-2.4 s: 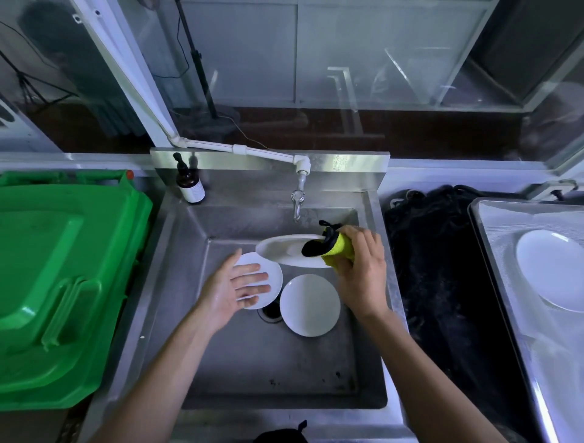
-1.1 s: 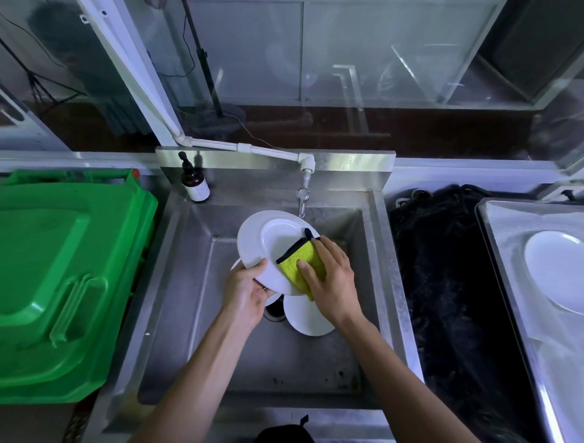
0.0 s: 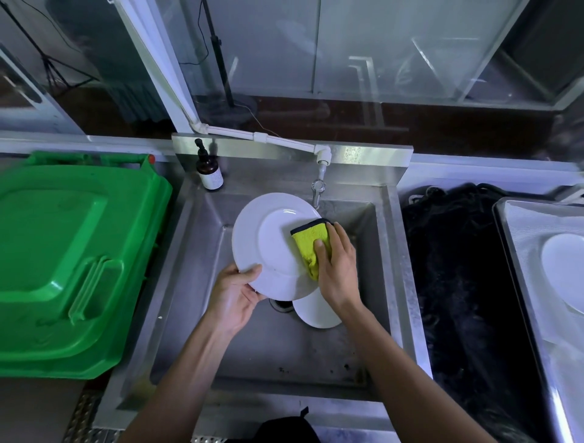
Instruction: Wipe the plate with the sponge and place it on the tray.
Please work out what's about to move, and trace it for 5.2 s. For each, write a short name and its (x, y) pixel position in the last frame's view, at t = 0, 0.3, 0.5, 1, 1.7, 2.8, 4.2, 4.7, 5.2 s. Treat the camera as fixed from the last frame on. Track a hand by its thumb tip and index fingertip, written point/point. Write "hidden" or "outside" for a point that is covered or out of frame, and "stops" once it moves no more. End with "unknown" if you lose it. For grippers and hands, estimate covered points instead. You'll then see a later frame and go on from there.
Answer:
yellow sponge cloth with black trim: (311, 244) (311, 236) (299, 235) (280, 246) (296, 236) (301, 254) (287, 249) (329, 262) (442, 305)
round white plate: (279, 246) (290, 266) (293, 270) (293, 275) (275, 258) (266, 232) (277, 276) (306, 263) (393, 257)
left hand: (262, 268)/(268, 251) (269, 282)/(276, 268) (275, 285)/(282, 271) (280, 289)/(284, 280) (263, 274)/(268, 259) (242, 247)/(252, 233) (260, 276)/(269, 268) (296, 267)/(295, 271) (376, 268)/(393, 269)
right hand: (321, 241)/(329, 224) (320, 229)/(322, 211) (306, 229)/(306, 210) (278, 247)/(282, 222) (306, 232)/(313, 213) (307, 254)/(327, 237) (297, 252)/(292, 224) (337, 269)/(341, 245) (453, 312)/(460, 283)

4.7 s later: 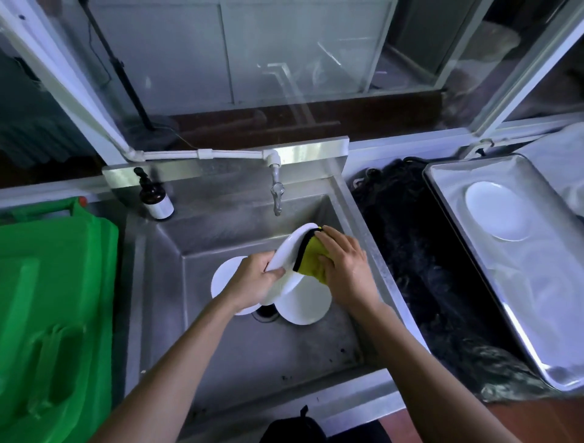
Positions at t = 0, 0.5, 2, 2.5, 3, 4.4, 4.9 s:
yellow sponge cloth with black trim: (312, 255) (414, 264) (559, 268) (551, 266) (555, 264) (335, 261) (302, 281)
round white plate: (290, 263) (365, 234) (509, 216) (502, 211) stops
left hand: (281, 269)/(282, 273) (354, 248)/(368, 245) (483, 249)/(515, 230) (485, 242)/(510, 223) (507, 244)/(501, 231) (301, 281)/(298, 271) (276, 301)/(280, 298)
right hand: (322, 258)/(319, 237) (424, 266)/(422, 241) (572, 276)/(568, 256) (563, 273)/(560, 255) (569, 270)/(566, 252) (346, 262)/(337, 244) (311, 281)/(305, 265)

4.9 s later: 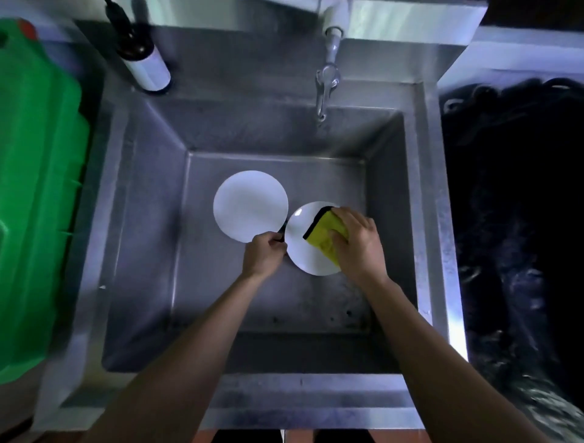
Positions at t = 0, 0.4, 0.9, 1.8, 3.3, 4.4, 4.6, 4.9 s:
yellow sponge cloth with black trim: (325, 232) (326, 239) (325, 248) (328, 267) (416, 209) (393, 149) (393, 180) (370, 226)
round white plate: (318, 238) (320, 237) (321, 237) (303, 248) (410, 215) (413, 222) (394, 216) (375, 207)
left hand: (284, 245)/(290, 244) (294, 244)/(289, 247) (295, 246)/(287, 249) (280, 261)/(279, 260) (368, 251)/(370, 197) (355, 267)/(362, 215) (355, 258)/(354, 204) (336, 234)/(333, 199)
right hand: (336, 237)/(335, 211) (336, 239)/(335, 218) (333, 251)/(332, 229) (338, 271)/(334, 247) (407, 221)/(408, 175) (393, 146)/(399, 91) (393, 183)/(401, 136) (364, 228)/(380, 184)

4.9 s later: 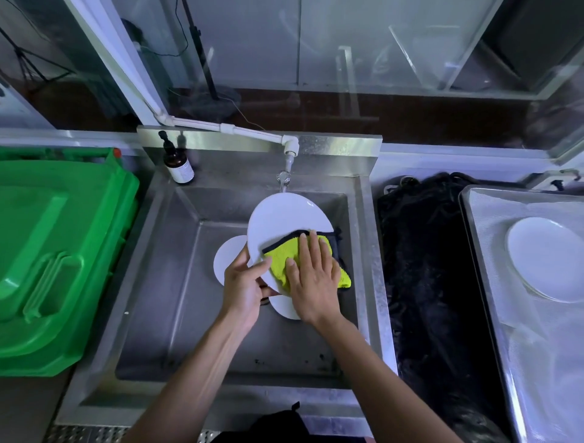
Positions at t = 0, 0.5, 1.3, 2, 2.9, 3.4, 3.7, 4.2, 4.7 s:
yellow sponge cloth with black trim: (299, 259) (304, 272) (280, 240) (311, 236) (300, 278) (316, 258) (319, 254) (311, 251) (308, 250)
round white plate: (291, 244) (286, 248) (304, 280) (302, 266) (282, 249) (274, 245) (274, 250) (270, 267) (283, 270)
left hand: (273, 260)/(272, 241) (270, 276)/(263, 248) (273, 297)/(274, 281) (284, 287)/(278, 256) (274, 288)/(261, 257) (251, 289)/(251, 258) (240, 284)/(246, 257) (229, 272)/(253, 248) (252, 267)/(270, 252)
right hand: (293, 259)/(306, 235) (302, 275)/(315, 248) (272, 250)/(270, 218) (310, 236)/(318, 210) (303, 277)/(318, 251) (316, 257)/(334, 231) (320, 252)/(338, 226) (313, 251)/(321, 221) (319, 258)/(314, 229)

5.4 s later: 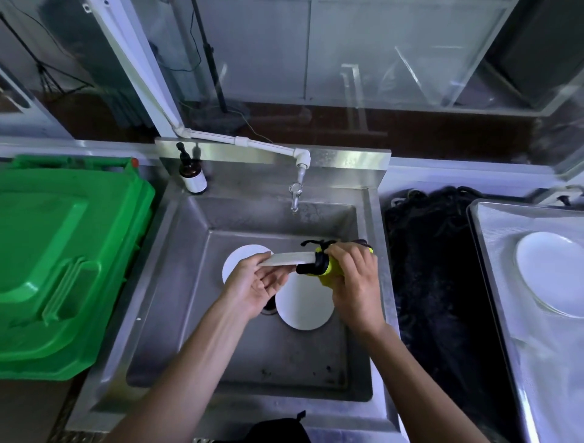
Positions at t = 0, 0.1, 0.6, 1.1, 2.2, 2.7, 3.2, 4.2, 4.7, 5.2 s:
yellow sponge cloth with black trim: (327, 263) (328, 265) (320, 263) (300, 263) (303, 246) (279, 254) (292, 240) (301, 273) (311, 257) (298, 255)
round white plate: (292, 259) (293, 260) (273, 251) (274, 248) (292, 278) (295, 286) (289, 278) (269, 247) (267, 262) (270, 282)
left hand: (274, 257)/(280, 259) (273, 257)/(278, 257) (263, 257)/(264, 250) (266, 260)/(268, 248) (272, 296)/(279, 277) (282, 302)/(286, 297) (274, 293)/(279, 274) (253, 270)/(255, 252) (240, 281)/(249, 262) (244, 295)/(255, 279)
right hand: (339, 275)/(330, 249) (339, 279)/(330, 250) (327, 266)/(331, 233) (302, 261)/(314, 238) (314, 237)/(314, 218) (276, 255)/(277, 229) (301, 231)/(300, 211) (309, 270)/(326, 250) (319, 251)/(325, 230) (308, 248)/(307, 222)

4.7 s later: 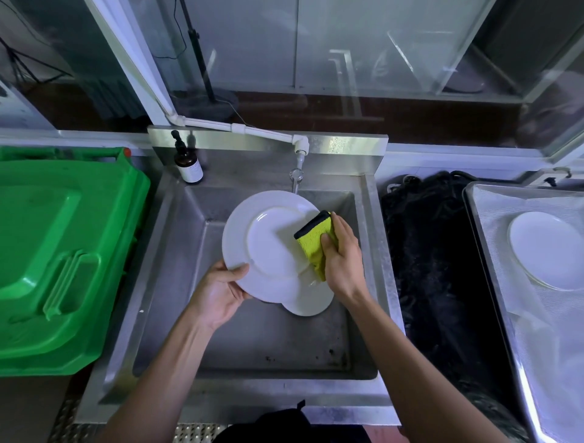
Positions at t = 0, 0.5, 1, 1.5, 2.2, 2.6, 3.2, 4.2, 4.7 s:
yellow sponge cloth with black trim: (317, 241) (305, 239) (276, 242) (305, 253) (443, 294) (568, 326) outside outside (564, 312)
round white plate: (275, 247) (279, 266) (267, 270) (276, 251) (385, 243) (526, 248) (564, 261) (558, 251) (558, 251)
left hand: (248, 267)/(257, 248) (254, 280)/(263, 265) (258, 276)/(265, 266) (256, 260)/(263, 261) (356, 258)/(387, 251) (488, 261)/(521, 259) (535, 277)/(570, 269) (537, 283)/(547, 267) (503, 283)/(500, 268)
right hand: (325, 235)/(330, 214) (315, 232)/(313, 206) (285, 241)/(279, 213) (318, 253)/(316, 227) (459, 298)/(461, 268) outside outside outside (575, 317)/(577, 292)

